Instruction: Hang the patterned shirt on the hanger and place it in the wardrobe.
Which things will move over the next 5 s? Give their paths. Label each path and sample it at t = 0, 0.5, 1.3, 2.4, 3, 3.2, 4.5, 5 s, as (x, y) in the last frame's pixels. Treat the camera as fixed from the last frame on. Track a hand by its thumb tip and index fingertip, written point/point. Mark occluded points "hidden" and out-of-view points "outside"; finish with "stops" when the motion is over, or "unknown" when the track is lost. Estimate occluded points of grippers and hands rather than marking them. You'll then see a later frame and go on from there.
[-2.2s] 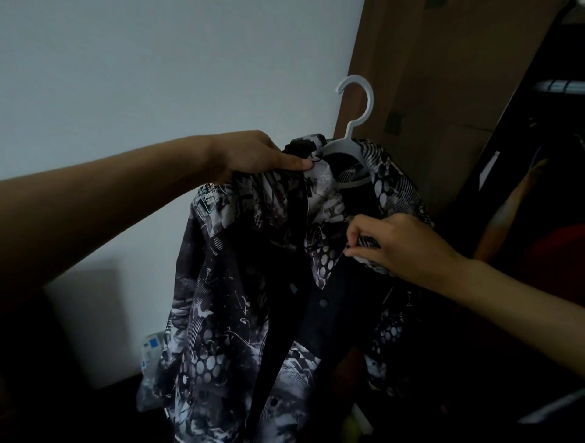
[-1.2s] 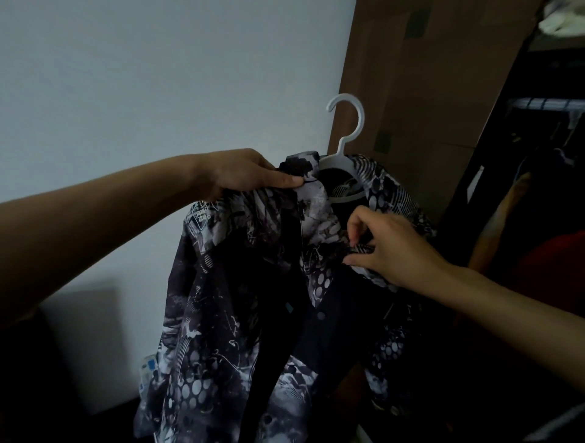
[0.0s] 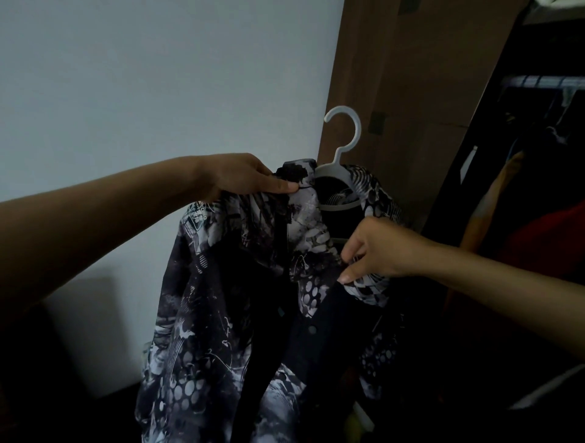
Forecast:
black and white patterned shirt: (272, 306) (268, 311) (262, 310) (263, 321) (262, 320) (264, 323) (311, 284) (314, 303)
white plastic hanger: (335, 173) (332, 181) (315, 174) (322, 183) (322, 184) (322, 186) (343, 170) (325, 202)
left hand: (301, 187)/(287, 202) (296, 194)/(284, 208) (283, 193)/(270, 206) (290, 200)/(275, 208) (286, 201)/(273, 212) (286, 204)/(273, 217) (254, 162)/(265, 177) (318, 180)/(307, 198)
right hand: (338, 279)/(339, 259) (338, 293)/(335, 270) (347, 279)/(317, 282) (324, 294)/(325, 288) (317, 296)/(324, 292) (317, 290)/(323, 286) (355, 154)/(346, 152) (322, 185)/(318, 181)

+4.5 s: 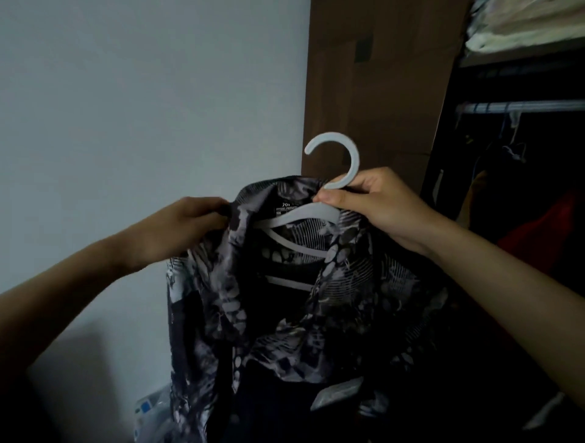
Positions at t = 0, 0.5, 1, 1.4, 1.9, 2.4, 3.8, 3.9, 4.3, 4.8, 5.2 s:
black and white patterned shirt: (297, 324) (302, 343) (300, 351) (295, 361) (286, 375) (256, 379) (503, 236) (491, 228) (493, 239) (549, 272) (502, 228)
white plastic hanger: (316, 211) (303, 242) (313, 238) (321, 245) (310, 249) (276, 234) (545, 126) (542, 128) (584, 155) outside outside
left hand: (233, 211)/(245, 224) (294, 222)/(286, 239) (326, 252)/(324, 244) (324, 257)/(307, 261) (311, 261)/(305, 248) (279, 248)/(258, 246) (475, 152)/(461, 177) (481, 155)/(471, 179) (487, 157)/(479, 173) (501, 158)/(490, 173) (495, 150)/(487, 160)
right hand: (325, 196)/(317, 194) (297, 227)/(294, 223) (317, 227)/(310, 217) (350, 240)/(336, 250) (321, 248)/(314, 260) (304, 289)/(314, 285) (508, 158)/(503, 172) (502, 157)/(500, 167) (526, 182)/(523, 188) (552, 204)/(539, 216) (528, 150)/(528, 158)

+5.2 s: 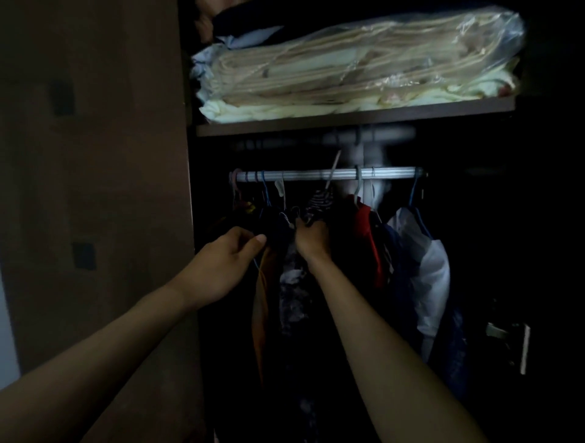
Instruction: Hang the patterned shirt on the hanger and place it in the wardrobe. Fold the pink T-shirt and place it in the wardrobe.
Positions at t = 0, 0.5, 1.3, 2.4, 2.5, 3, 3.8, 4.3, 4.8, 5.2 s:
black and white patterned shirt: (300, 306) (312, 297) hidden hidden hidden hidden hidden hidden hidden hidden
white plastic hanger: (327, 187) (320, 198) hidden hidden hidden hidden hidden hidden hidden hidden
left hand: (263, 234)/(260, 243) (254, 262)/(256, 271) unknown
right hand: (297, 220)/(299, 226) (302, 235)/(315, 235) unknown

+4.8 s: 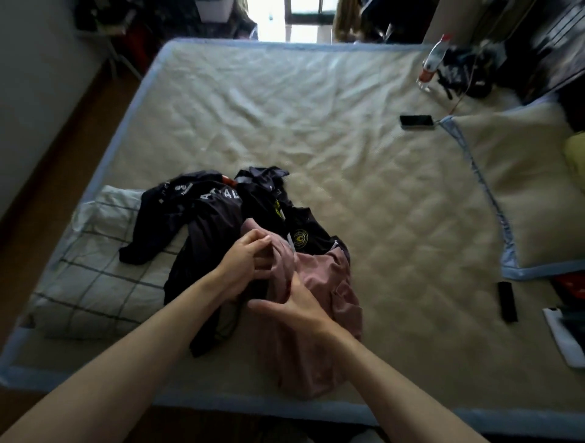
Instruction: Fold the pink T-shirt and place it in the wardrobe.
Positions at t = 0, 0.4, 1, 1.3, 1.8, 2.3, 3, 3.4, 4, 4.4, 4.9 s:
pink T-shirt with purple star: (304, 306) (342, 278) (462, 236) (477, 214) (444, 239) (441, 196) (477, 269) (482, 319) (450, 419) (384, 306) (366, 285)
left hand: (270, 240)/(270, 243) (343, 211)/(345, 181) (482, 113)/(495, 102) outside/(567, 205) outside outside (556, 73)/(488, 68) (425, 201)/(465, 212) (411, 326)/(398, 319) (374, 233)/(365, 235) (354, 196)/(348, 195)
right hand: (251, 305)/(274, 275) (370, 205)/(362, 222) outside outside outside (575, 149)/(547, 138) outside outside outside (440, 245)/(440, 254) (414, 203)/(416, 211)

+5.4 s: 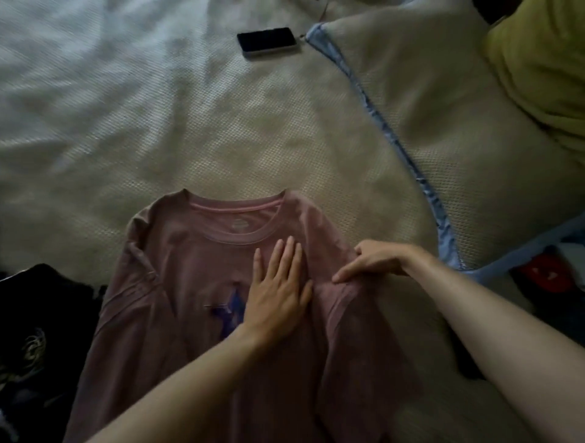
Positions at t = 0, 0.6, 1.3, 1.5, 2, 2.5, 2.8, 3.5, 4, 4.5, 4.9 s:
pink T-shirt with purple star: (233, 343) (247, 345) (245, 359) (245, 359) (247, 373) (244, 403) (196, 430) outside outside outside (250, 425)
left hand: (307, 285)/(296, 252) (337, 259)/(328, 221) (343, 260)/(340, 224) (398, 338)/(398, 297) (399, 364)/(383, 319) (151, 440)/(155, 382) outside outside outside outside outside
right hand: (331, 282)/(346, 280) (400, 273)/(405, 269) (424, 307)/(434, 297) (439, 304)/(462, 301) (418, 282)/(420, 261) (150, 332)/(153, 338) (11, 312)/(13, 324) outside outside outside outside

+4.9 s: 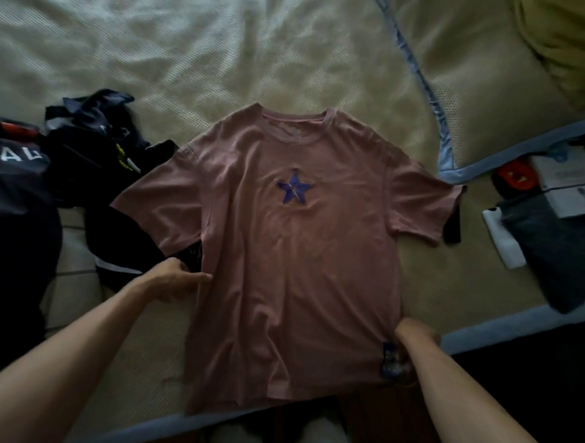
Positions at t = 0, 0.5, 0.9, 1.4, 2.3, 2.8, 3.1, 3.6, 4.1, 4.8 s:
pink T-shirt with purple star: (295, 256) (296, 244) (295, 240) (329, 222) (332, 234) (355, 215) (345, 219) (358, 211) (355, 215) (354, 240)
left hand: (210, 273)/(193, 287) (152, 199)/(117, 204) (115, 171)/(116, 168) (309, 137)/(313, 123) (311, 161)/(310, 153) (354, 116)/(346, 113) (336, 127)/(324, 124) (342, 102)/(352, 101) (345, 102)/(345, 94) (352, 313)/(364, 306)
right hand: (403, 338)/(406, 340) (259, 230)/(266, 239) (216, 230)/(224, 227) (344, 180)/(343, 185) (371, 223)/(371, 226) (468, 168)/(459, 171) (424, 193)/(429, 192) (464, 195)/(457, 199) (430, 207)/(457, 204) (398, 259)/(402, 268)

